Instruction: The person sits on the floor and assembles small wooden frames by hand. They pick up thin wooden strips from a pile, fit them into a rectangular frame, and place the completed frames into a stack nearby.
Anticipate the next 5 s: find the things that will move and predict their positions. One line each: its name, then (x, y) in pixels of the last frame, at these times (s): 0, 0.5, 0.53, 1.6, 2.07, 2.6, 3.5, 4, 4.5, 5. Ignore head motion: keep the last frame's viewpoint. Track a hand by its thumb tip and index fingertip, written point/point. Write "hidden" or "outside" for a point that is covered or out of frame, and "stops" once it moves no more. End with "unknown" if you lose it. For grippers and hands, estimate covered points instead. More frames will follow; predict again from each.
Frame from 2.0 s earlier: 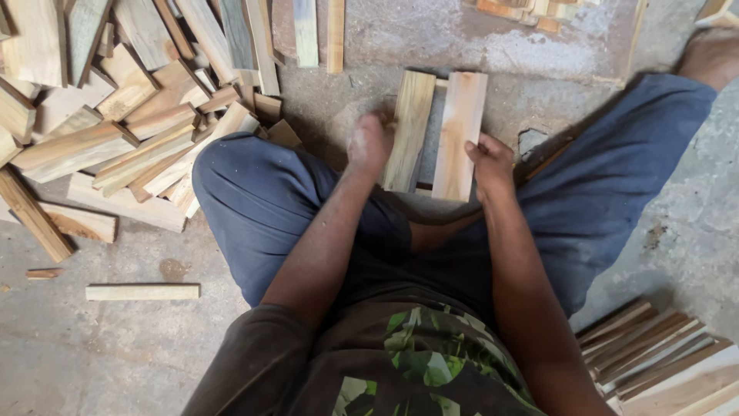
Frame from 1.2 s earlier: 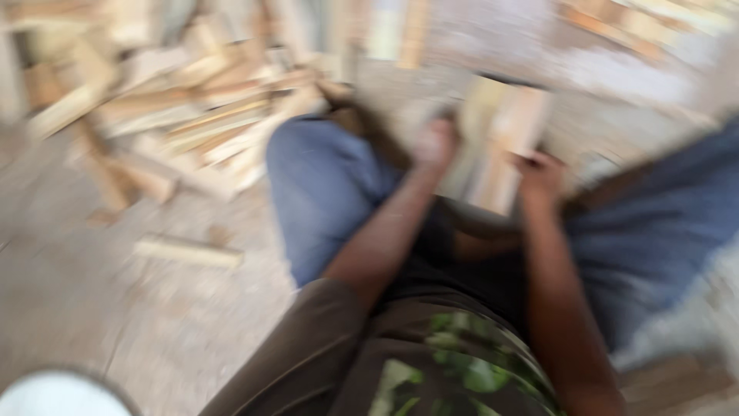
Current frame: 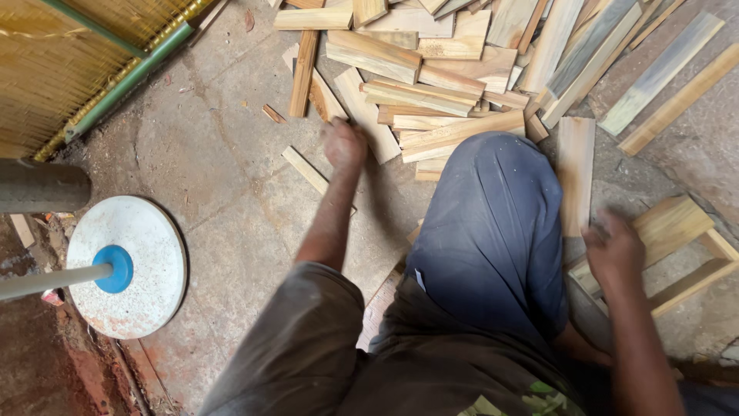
pale plank with brown knot: (320, 92) (314, 101) (315, 100) (337, 140) (685, 244) outside (688, 273) (696, 272) (693, 272) (683, 270)
left hand: (357, 129)/(344, 126) (331, 114)/(319, 119) (332, 119)/(319, 123) (346, 156)/(349, 154) (551, 247)/(620, 208) (731, 316)/(728, 306) (644, 241)/(633, 231) (645, 242)/(634, 233) (647, 242)/(632, 232) (642, 240)/(627, 229)
right hand: (584, 229)/(600, 213) (652, 321)/(668, 314) (653, 321)/(669, 314) (655, 324)/(667, 306) (662, 303)/(663, 269) outside (697, 286)/(694, 285) (699, 282)/(704, 285) (697, 290)/(701, 291) (704, 300)/(703, 297)

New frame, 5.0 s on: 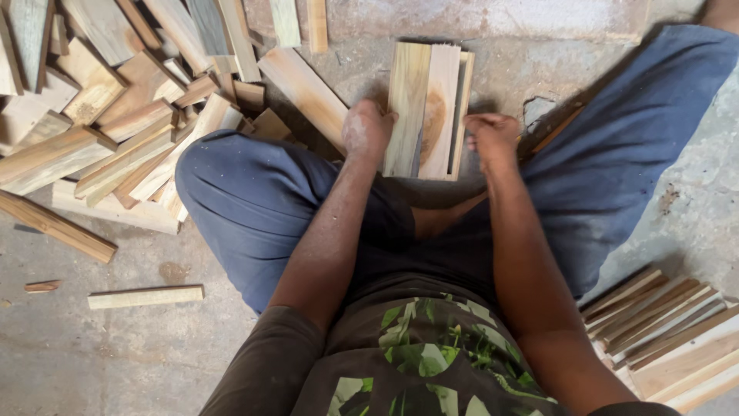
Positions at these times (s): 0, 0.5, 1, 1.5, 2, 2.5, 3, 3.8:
narrow tan wooden strip: (316, 24) (316, 24) outside (476, 113) (454, 120) stops
right hand: (466, 122)/(466, 119) (383, 35)/(392, 33) (340, 9)/(339, 14) (476, 124)/(479, 113) (456, 131)/(463, 126) (454, 130)/(464, 130) (447, 137)/(455, 132) (453, 130)/(459, 135)

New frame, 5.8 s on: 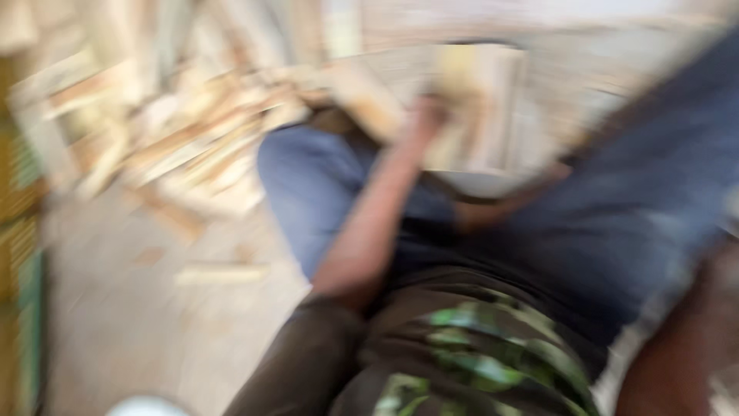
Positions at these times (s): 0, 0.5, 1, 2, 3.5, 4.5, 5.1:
pale plank with brown knot: (487, 110) (487, 110) (487, 110) (487, 110) (494, 113) (475, 101) (502, 114)
narrow reddish-brown wooden strip: hidden hidden hidden (518, 112) (518, 115) (498, 100) (518, 115)
left hand: (452, 116)/(445, 111) (304, 96)/(303, 80) (281, 84)/(280, 85) (452, 78)/(445, 71) (446, 120)/(436, 117) (428, 117)/(425, 117) (448, 124)/(434, 119)

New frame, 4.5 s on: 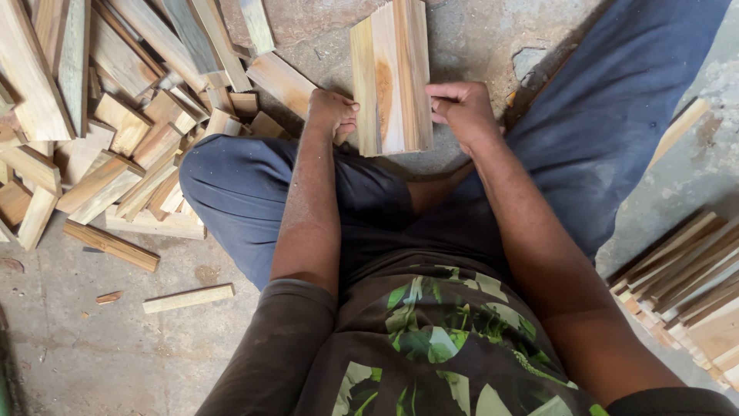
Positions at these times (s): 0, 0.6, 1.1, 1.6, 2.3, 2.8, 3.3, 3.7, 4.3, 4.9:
yellow-green wooden plank: (365, 88) (386, 93) (383, 91) (380, 90) (358, 73) outside outside outside outside outside
pale plank with brown knot: (389, 81) (417, 89) (413, 88) (412, 94) (412, 94) (412, 94) (412, 94) (408, 76) (420, 35) outside
narrow reddish-brown wooden strip: (412, 75) (439, 86) (437, 84) (438, 78) (483, 26) outside hidden hidden hidden outside
left hand: (358, 106)/(354, 107) (375, 109)/(361, 107) (374, 106)/(359, 106) (381, 111)/(365, 108) (343, 88)/(340, 87) (298, 30)/(320, 36) (307, 21)/(329, 6) (292, 16)/(319, 22) (316, 23)/(341, 25) (328, 20)/(346, 28)
right hand: (431, 100)/(426, 88) (439, 103)/(445, 101) (437, 104)/(451, 110) (440, 97)/(450, 104) (511, 52)/(472, 60) outside outside (406, 103)/(437, 64) (486, 33)/(431, 31) outside

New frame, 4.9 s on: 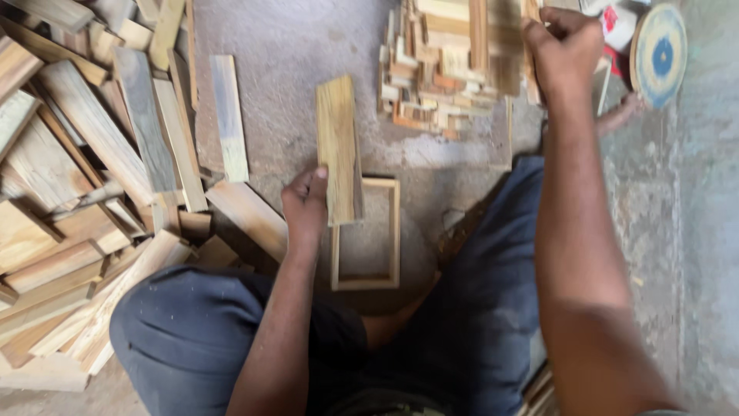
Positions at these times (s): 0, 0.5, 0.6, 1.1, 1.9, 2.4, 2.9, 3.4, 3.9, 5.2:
wide pinkish wooden plank: (254, 220) (254, 220) (254, 220) (254, 220) (254, 220) (254, 220) (254, 220) (254, 220) (254, 220) (333, 224)
yellow-green wooden plank: (339, 150) (346, 148) (346, 149) (349, 150) (333, 126) (449, 21) (446, 24) hidden hidden hidden
pale plank with brown knot: (531, 46) (504, 9) (502, 9) (498, 9) (490, 7) hidden hidden hidden hidden hidden
left hand: (322, 168)/(331, 174) (328, 166)/(336, 168) (328, 165)/(336, 166) (331, 166)/(338, 168) (342, 175)/(332, 155) (357, 186)/(350, 160) (364, 190)/(358, 167) (345, 177)/(343, 163) (295, 198)/(293, 197) (321, 215)/(320, 214)
right hand: (529, 24)/(545, 14) outside outside outside (325, 153)/(351, 119) outside outside (388, 210)/(398, 189) unknown

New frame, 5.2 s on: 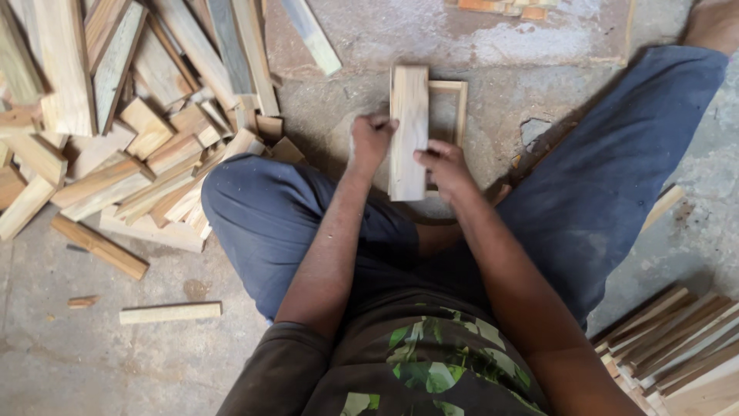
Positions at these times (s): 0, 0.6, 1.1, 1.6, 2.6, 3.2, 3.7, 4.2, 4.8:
blue-grey wooden plank: (229, 44) (229, 44) (229, 44) (229, 44) (229, 44) (229, 44) (465, 101) (450, 138) (449, 136)
left hand: (396, 122)/(396, 122) (393, 136)/(387, 135) (367, 111)/(365, 102) (187, 160)/(174, 150) (156, 132)/(158, 141) (234, 69)/(226, 67) (422, 149)/(418, 144) (411, 140)/(400, 139) (413, 139)/(399, 138)
right hand: (418, 151)/(415, 146) (424, 154)/(422, 146) (449, 143)/(448, 136) (443, 145)/(442, 143) (434, 148)/(436, 140) (441, 148)/(440, 140) (468, 121)/(461, 117) (459, 149)/(458, 141) (456, 145)/(454, 142)

